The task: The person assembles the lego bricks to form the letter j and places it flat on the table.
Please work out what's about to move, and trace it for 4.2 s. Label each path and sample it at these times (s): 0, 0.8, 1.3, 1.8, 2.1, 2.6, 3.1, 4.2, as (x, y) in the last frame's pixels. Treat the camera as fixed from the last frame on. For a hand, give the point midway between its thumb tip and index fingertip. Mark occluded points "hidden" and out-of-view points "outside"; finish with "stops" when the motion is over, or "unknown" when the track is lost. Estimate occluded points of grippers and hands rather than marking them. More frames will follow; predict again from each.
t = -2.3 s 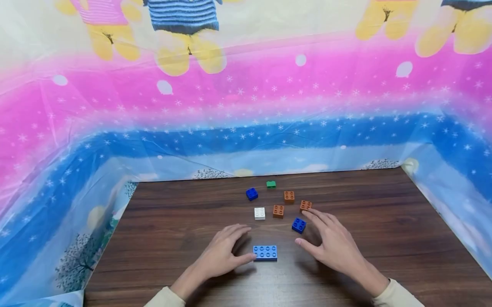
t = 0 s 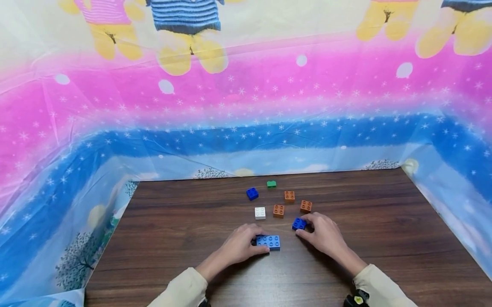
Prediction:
dark blue square brick: (299, 224) (300, 225) (294, 225) (286, 230) (283, 232) stops
right hand: (292, 221) (293, 221) (285, 221) (278, 225) (275, 228) stops

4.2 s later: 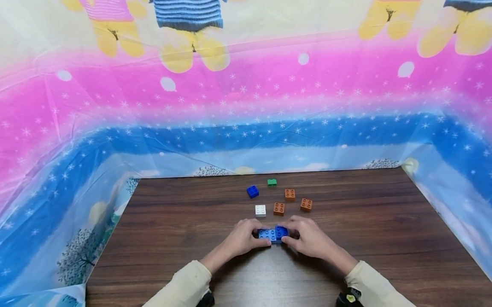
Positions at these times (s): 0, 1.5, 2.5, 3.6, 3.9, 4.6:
left hand: (266, 231) (266, 231) (266, 231) (260, 218) (259, 211) (257, 207)

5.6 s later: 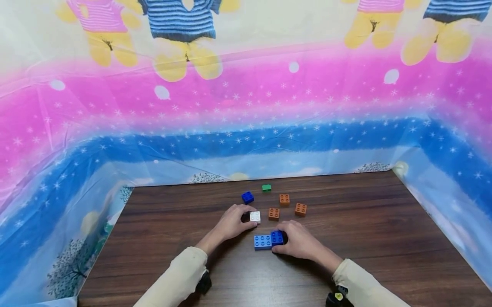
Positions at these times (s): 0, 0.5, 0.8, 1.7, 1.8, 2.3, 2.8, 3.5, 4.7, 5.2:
white square brick: (255, 217) (253, 218) (251, 220) (253, 235) stops
left hand: (252, 213) (250, 214) (249, 216) (251, 232) (251, 232) (251, 236) stops

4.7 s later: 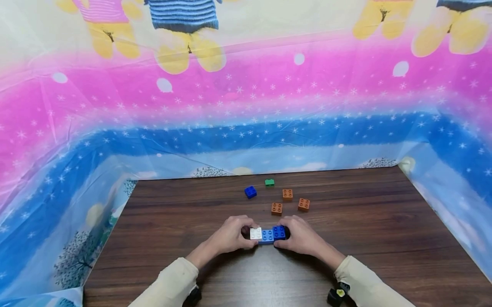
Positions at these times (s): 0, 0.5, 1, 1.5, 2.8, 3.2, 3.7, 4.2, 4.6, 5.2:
left hand: (254, 233) (254, 232) (261, 230) (269, 230) stops
right hand: (269, 232) (269, 233) (269, 231) (280, 229) (296, 201) (299, 199) (297, 201) (296, 201) (296, 202) (293, 199)

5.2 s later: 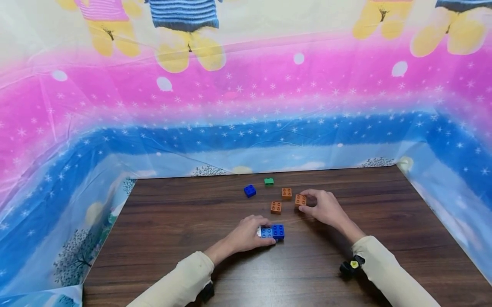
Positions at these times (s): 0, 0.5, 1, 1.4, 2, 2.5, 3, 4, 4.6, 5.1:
orange square brick: (301, 200) (291, 201) (284, 208) (280, 217) (279, 224) stops
right hand: (292, 198) (283, 199) (276, 206) (273, 214) (271, 222) stops

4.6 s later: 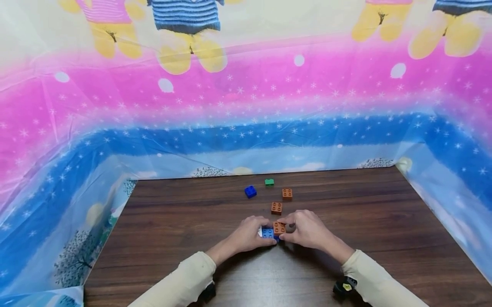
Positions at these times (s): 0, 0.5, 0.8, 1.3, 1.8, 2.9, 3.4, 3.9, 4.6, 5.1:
right hand: (272, 225) (272, 226) (272, 223) (278, 211) (279, 205) (272, 205) (269, 205) (270, 205) (272, 203) (274, 204)

